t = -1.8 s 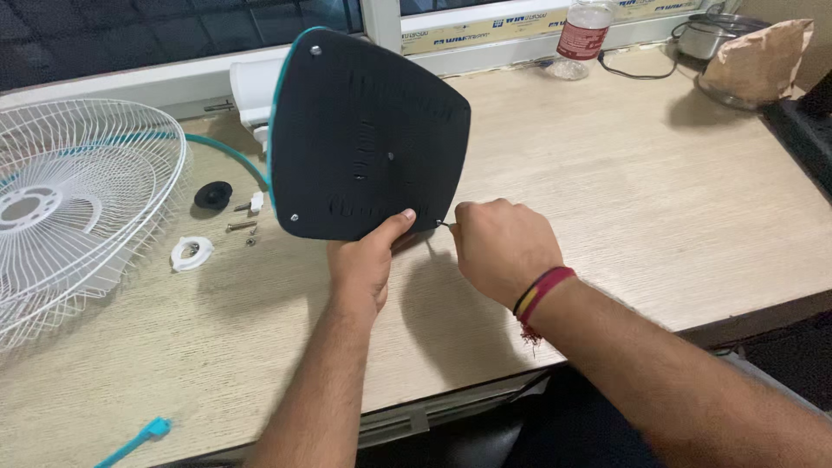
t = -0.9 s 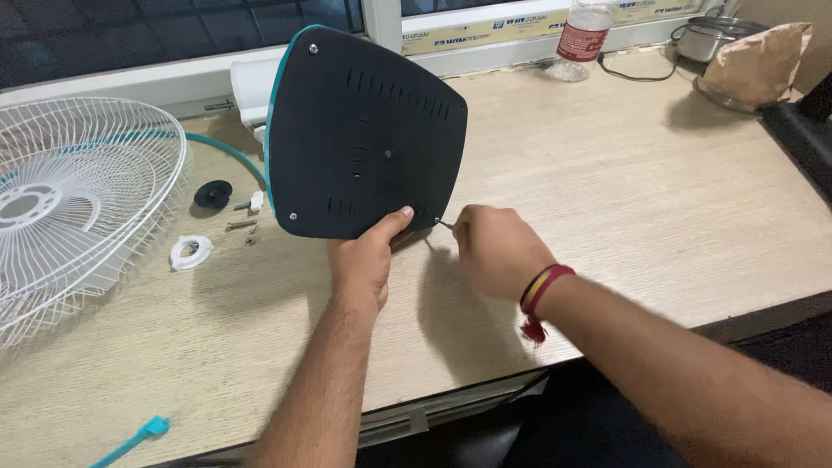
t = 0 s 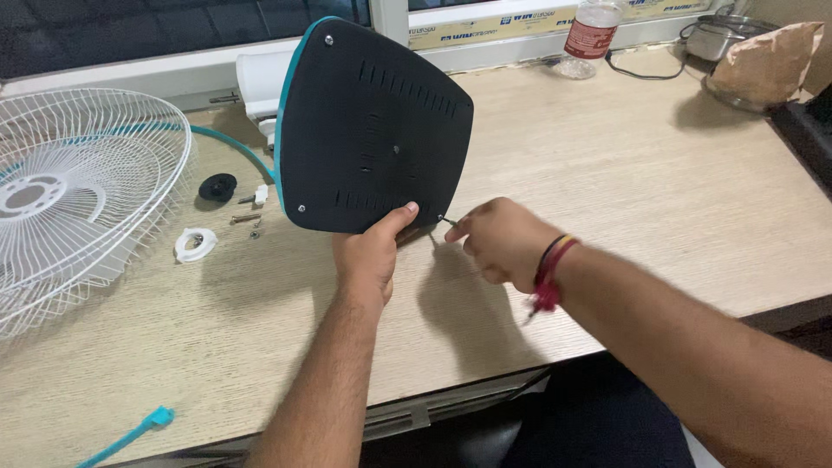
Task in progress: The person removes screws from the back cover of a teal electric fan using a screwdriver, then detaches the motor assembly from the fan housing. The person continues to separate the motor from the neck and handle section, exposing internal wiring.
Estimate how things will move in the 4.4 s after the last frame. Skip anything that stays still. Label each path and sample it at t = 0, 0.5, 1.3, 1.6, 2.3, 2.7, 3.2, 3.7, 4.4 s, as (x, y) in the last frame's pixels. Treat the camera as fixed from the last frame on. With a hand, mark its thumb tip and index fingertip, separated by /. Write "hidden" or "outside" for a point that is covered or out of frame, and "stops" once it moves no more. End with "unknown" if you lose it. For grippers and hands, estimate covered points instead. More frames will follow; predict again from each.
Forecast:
right hand: (465, 240)/(457, 231) (470, 225)/(463, 219) (473, 232)/(476, 230) (475, 226)/(472, 223) (473, 229)/(472, 226) (472, 233)/(485, 238) (467, 217)/(466, 217) (466, 229)/(473, 230) (458, 223)/(459, 237)

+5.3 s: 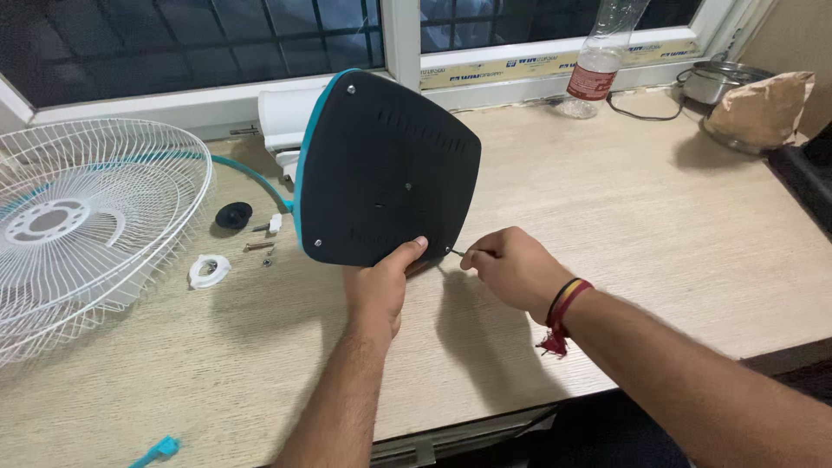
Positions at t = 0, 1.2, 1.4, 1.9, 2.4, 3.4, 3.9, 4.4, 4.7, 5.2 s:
teal fan body with black base: (380, 168) (376, 169) (376, 166) (377, 164) (382, 165) (385, 165) (383, 166) (380, 166) (375, 172) (361, 212)
small green screwdriver: (463, 255) (486, 272) (483, 271) (484, 270) (482, 271) (465, 256) (460, 261) (476, 266) (504, 216) (487, 208)
left hand: (421, 242)/(396, 229) (419, 240)/(407, 227) (419, 239)/(409, 230) (420, 240)/(406, 234) (422, 240)/(408, 228) (425, 239)/(396, 229) (423, 244)/(396, 240) (423, 240)/(400, 230) (399, 224)/(369, 230) (344, 258)/(326, 246)
right hand: (479, 260)/(468, 272) (479, 275)/(476, 267) (474, 271)/(472, 265) (473, 271)/(473, 263) (477, 272)/(474, 263) (469, 255)/(468, 259) (469, 256)/(467, 285) (469, 253)/(462, 277) (491, 216)/(484, 231) (479, 210)/(467, 225)

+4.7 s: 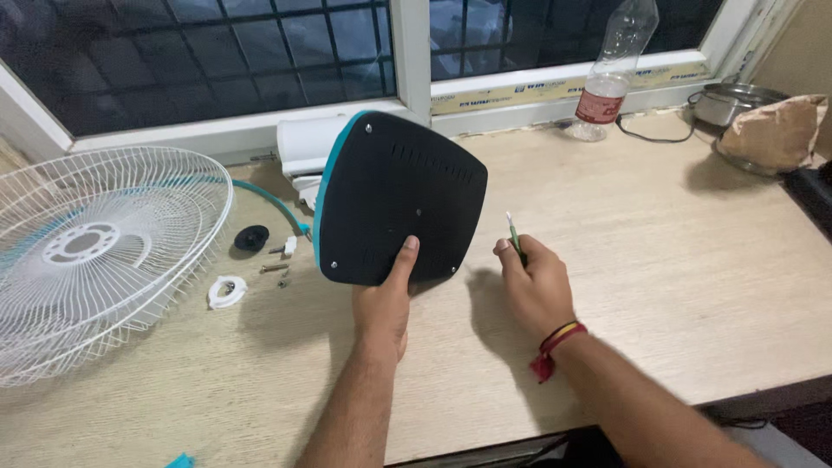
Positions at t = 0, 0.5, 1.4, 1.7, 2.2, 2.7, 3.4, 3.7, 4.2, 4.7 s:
teal fan body with black base: (391, 198) (377, 236) (433, 202) stops
small green screwdriver: (516, 241) (499, 233) (517, 231) (517, 230) (522, 227) (522, 232) (498, 247) (501, 243) (505, 261) (479, 312)
left hand: (414, 248)/(384, 252) (360, 280)/(342, 268) (363, 291)/(332, 265) (297, 282)/(272, 277) (290, 282)/(282, 283) (260, 286)/(265, 266) (289, 276)/(287, 278) (288, 276)/(288, 278) (403, 286)/(402, 281) (446, 313)/(435, 290)
right hand: (503, 241)/(497, 255) (492, 234)/(479, 249) (509, 232)/(497, 258) (509, 234)/(497, 260) (514, 232)/(500, 254) (515, 236)/(499, 257) (495, 253)/(481, 282) (498, 250)/(482, 279) (483, 269)/(479, 277) (446, 325)/(440, 310)

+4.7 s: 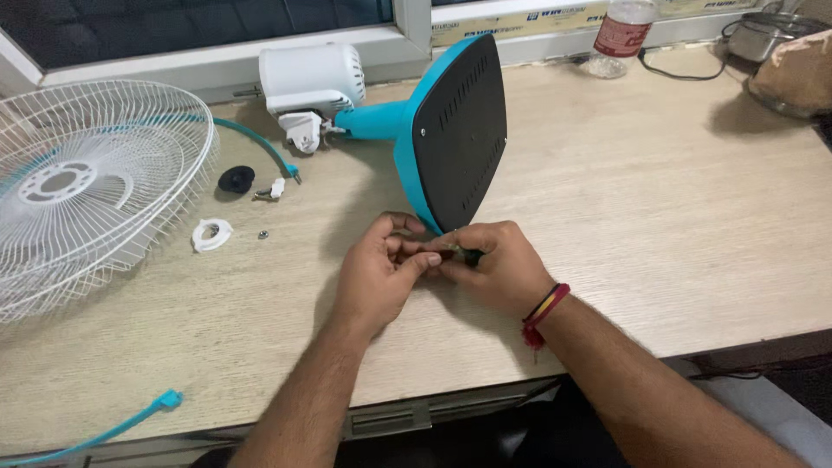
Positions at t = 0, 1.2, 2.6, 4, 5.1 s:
teal fan body with black base: (426, 127) (378, 163) (366, 162) stops
small green screwdriver: (469, 255) (519, 173) (517, 116) (508, 124) (504, 118)
small metal screw: (433, 248) hidden (451, 120) (451, 101) (452, 100)
left hand: (434, 255)/(424, 231) (329, 174)/(233, 118) (438, 116)/(447, 89) (451, 101)/(452, 96) (447, 103)/(451, 97)
right hand: (434, 267)/(428, 251) (480, 171)/(476, 180) (460, 121)/(455, 117) (508, 146)/(508, 114) (485, 116)/(477, 101)

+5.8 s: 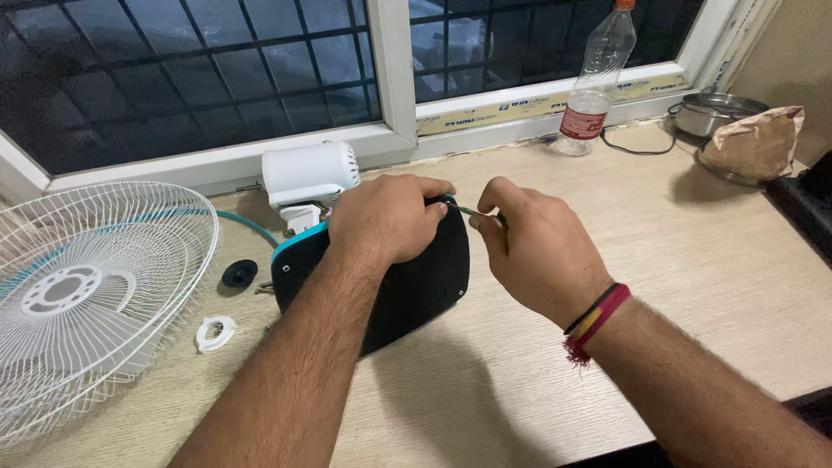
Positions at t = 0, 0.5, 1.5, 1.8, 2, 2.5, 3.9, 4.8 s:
small green screwdriver: (485, 217) (471, 216) (467, 207) (463, 205) (460, 203) hidden (460, 205) (467, 207)
left hand: (445, 211)/(445, 197) (439, 210)/(445, 196) (429, 213)/(442, 188) (429, 215)/(441, 186) stops
right hand: (481, 220)/(490, 214) (485, 211)/(490, 208) (476, 211)/(471, 207) (479, 220)/(488, 222) (465, 201)/(475, 219) (483, 229)/(476, 220) (473, 213)/(479, 221) (479, 215)/(478, 221)

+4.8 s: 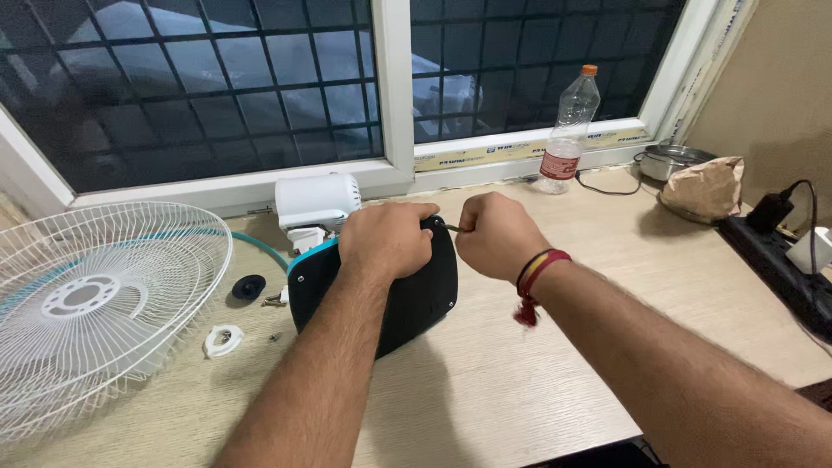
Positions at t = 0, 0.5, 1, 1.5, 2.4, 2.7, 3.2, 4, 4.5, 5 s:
right hand: (466, 236)/(465, 241) (450, 228)/(462, 241) (468, 233)/(466, 242) (464, 248)/(463, 248) (458, 243)/(463, 239) (472, 254)/(459, 254) (457, 236)/(462, 240) (458, 234)/(463, 242) (450, 230)/(458, 245) (451, 229)/(458, 241)

